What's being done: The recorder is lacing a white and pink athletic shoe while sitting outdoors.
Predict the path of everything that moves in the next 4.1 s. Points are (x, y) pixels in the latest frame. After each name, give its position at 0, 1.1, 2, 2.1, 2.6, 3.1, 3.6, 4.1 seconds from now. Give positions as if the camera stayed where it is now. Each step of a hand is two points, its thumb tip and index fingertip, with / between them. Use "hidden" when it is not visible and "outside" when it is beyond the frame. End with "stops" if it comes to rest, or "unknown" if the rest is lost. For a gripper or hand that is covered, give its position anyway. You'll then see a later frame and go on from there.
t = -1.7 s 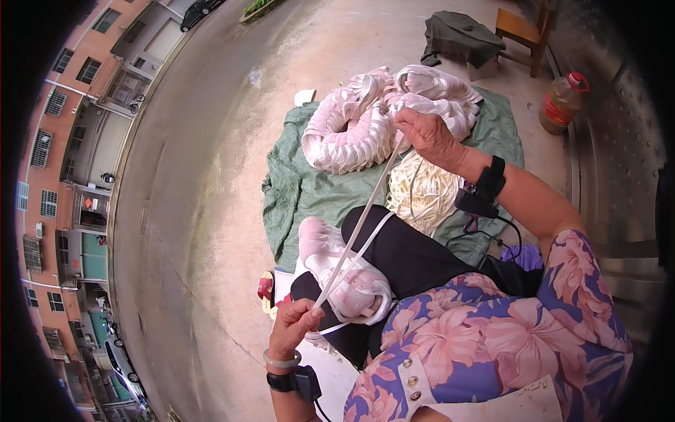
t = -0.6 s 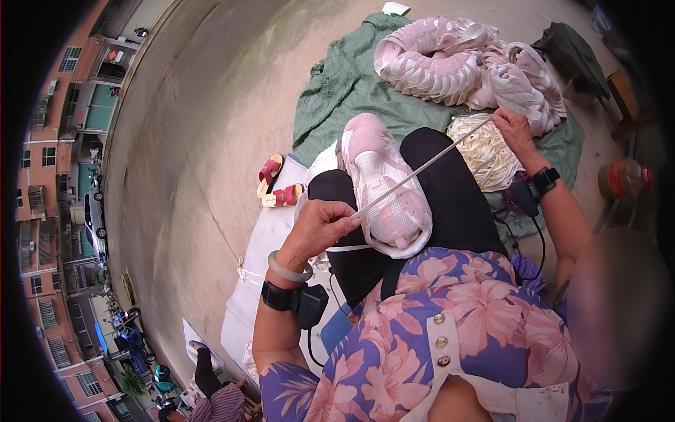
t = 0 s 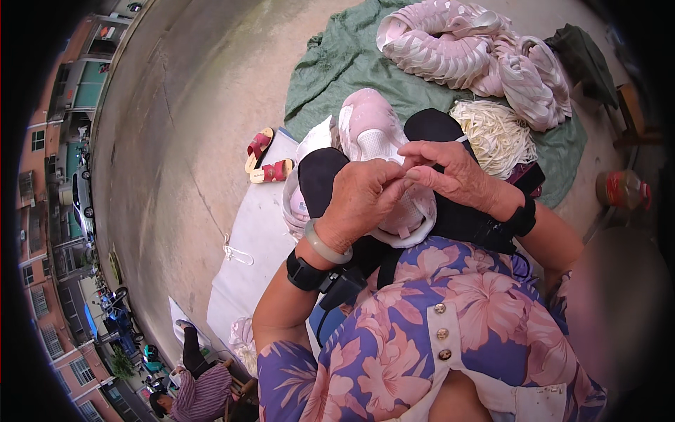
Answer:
white and pink athletic shoe: (382, 153) (385, 167) (389, 169) (388, 169) (388, 169) (378, 165) (389, 169) (392, 167)
flat white shoelace: (407, 169) (385, 165) (387, 165) (386, 164) (387, 163) (378, 175) (389, 171) (394, 164)
left hand: (403, 185)/(400, 179) (380, 172)/(371, 170) (381, 169)/(372, 166) (380, 170)/(371, 167) (379, 169)/(372, 169) (378, 174)/(368, 174) (390, 179)/(381, 170) (356, 168)/(354, 174)
right hand: (415, 171)/(408, 151) (405, 164)/(406, 162) (405, 165)/(407, 163) (404, 165)/(407, 163) (400, 163)/(403, 161) (379, 173)/(386, 165) (398, 167)/(399, 164) (413, 164)/(412, 156)

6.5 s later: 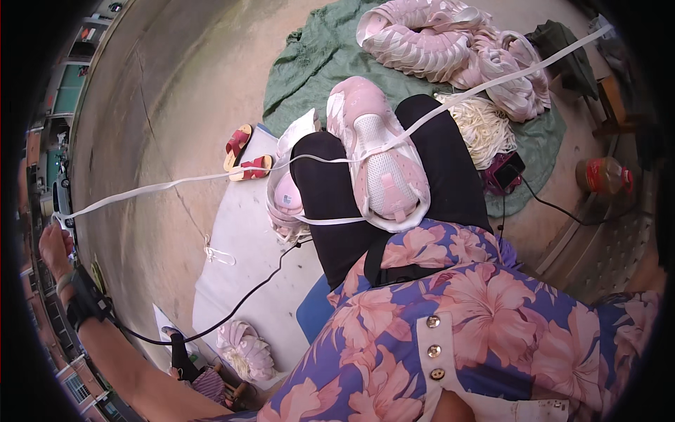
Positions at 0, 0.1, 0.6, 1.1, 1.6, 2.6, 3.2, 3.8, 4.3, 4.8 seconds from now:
flat white shoelace: (380, 150) (382, 147) (384, 148) (381, 148) (379, 147) (356, 149) (357, 141) (338, 151) stops
left hand: (70, 214)/(73, 223) (158, 192)/(160, 202) (382, 180)/(383, 173) (383, 178)/(382, 169) (383, 177)/(385, 168) (351, 154)/(357, 161) (368, 151)/(360, 153) (381, 171)/(362, 145) (366, 167)/(360, 164) (371, 167)/(364, 165)

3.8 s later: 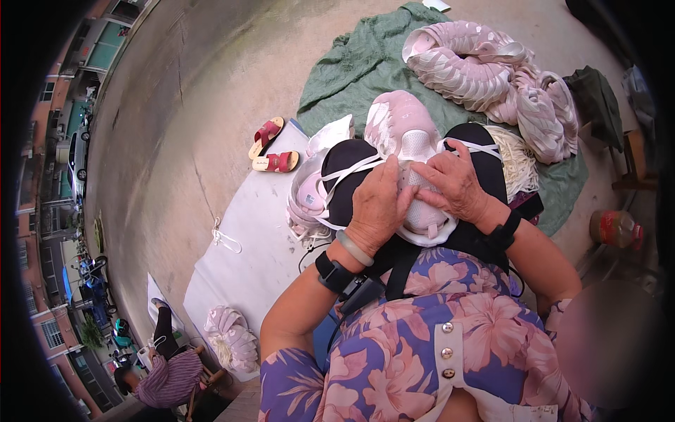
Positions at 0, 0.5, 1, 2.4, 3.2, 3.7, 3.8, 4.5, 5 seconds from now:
flat white shoelace: (374, 160) (375, 160) (375, 160) (375, 164) (409, 170) (406, 169) stops
left hand: (413, 189)/(400, 159) (399, 182)/(393, 178) (404, 183)/(396, 179) (394, 182)/(397, 167) (390, 158)/(378, 157) (346, 133)/(331, 115) (326, 131)/(315, 114) (342, 147)/(346, 146) (387, 174)/(387, 171)
right hand: (422, 194)/(417, 167) (413, 189)/(411, 177) (409, 181)/(413, 173) (404, 179)/(404, 179) (508, 235)/(512, 229) (451, 208)/(453, 187) (450, 209)/(451, 187) (502, 247)/(503, 244) (535, 271)/(537, 273)

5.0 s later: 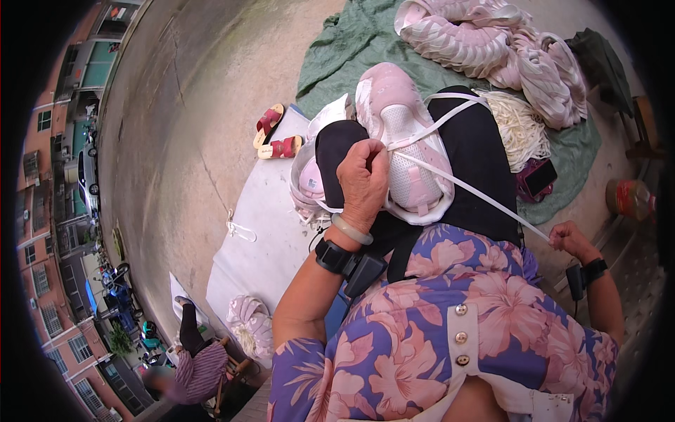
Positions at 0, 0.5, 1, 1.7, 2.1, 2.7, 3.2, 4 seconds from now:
white and pink athletic shoe: (405, 143) (410, 144) (431, 154) (431, 154) (431, 154) (408, 134) stops
flat white shoelace: (401, 146) (404, 143) (462, 112) (460, 128) (429, 151) (417, 137) (410, 140) (419, 141)
left hand: (381, 149)/(381, 147) (378, 137)/(378, 131) (422, 109)/(425, 99) (430, 51)/(428, 44) (419, 165)/(420, 161) (419, 180)/(423, 169) (430, 194)/(439, 179) (416, 153)/(409, 151)
right hand: (550, 245)/(553, 247) (451, 140)/(438, 128) (545, 144)/(544, 135) (506, 170)/(513, 174) (436, 122)/(436, 134) (421, 124)/(432, 127) (419, 128)/(422, 122) (427, 152)/(423, 131)

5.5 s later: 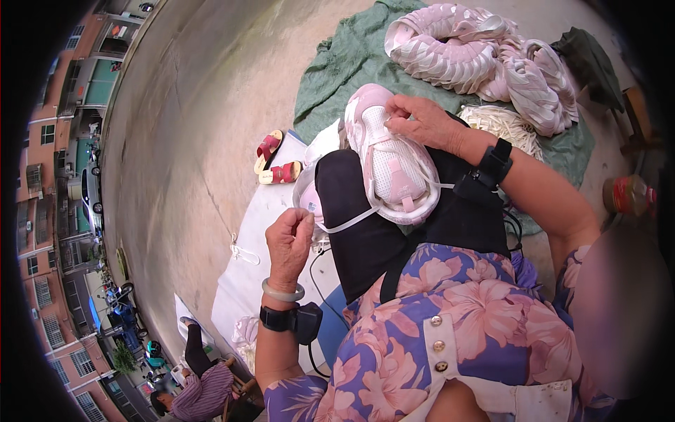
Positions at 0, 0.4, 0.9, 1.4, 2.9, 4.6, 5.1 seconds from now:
white and pink athletic shoe: (390, 155) (395, 150) (392, 153) (396, 152) (393, 153) (397, 191) (397, 191)
flat white shoelace: (380, 143) (385, 129) (381, 145) (397, 135) (378, 141) outside (408, 215)
left hand: (310, 217)/(311, 222) (393, 157)/(400, 147) (358, 175)/(357, 174) (354, 180)/(355, 184) (324, 198)/(312, 184) unknown
right hand: (394, 128)/(392, 116) (382, 123)/(369, 113) (405, 130)/(395, 127) (436, 71)/(425, 69) (418, 152)/(415, 143) unknown

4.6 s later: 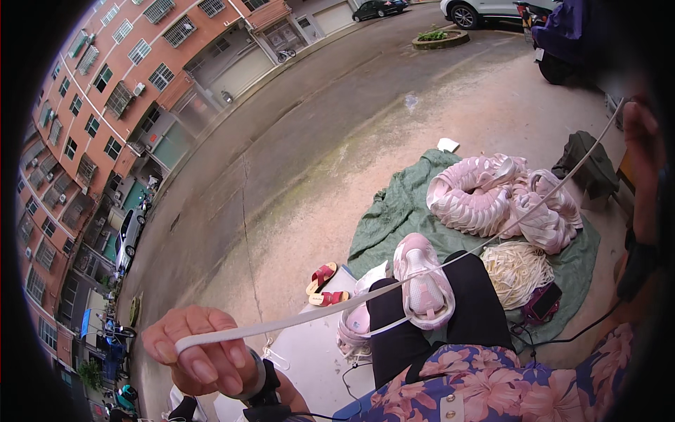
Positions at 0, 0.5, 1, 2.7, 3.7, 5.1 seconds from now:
flat white shoelace: (422, 273) (430, 285) (422, 289) (407, 234) (440, 303) (422, 320)
left hand: (181, 358)/(159, 346) (386, 256)/(397, 254) (414, 262)/(423, 261) (359, 217)/(378, 203) (458, 406)/(450, 402) outside

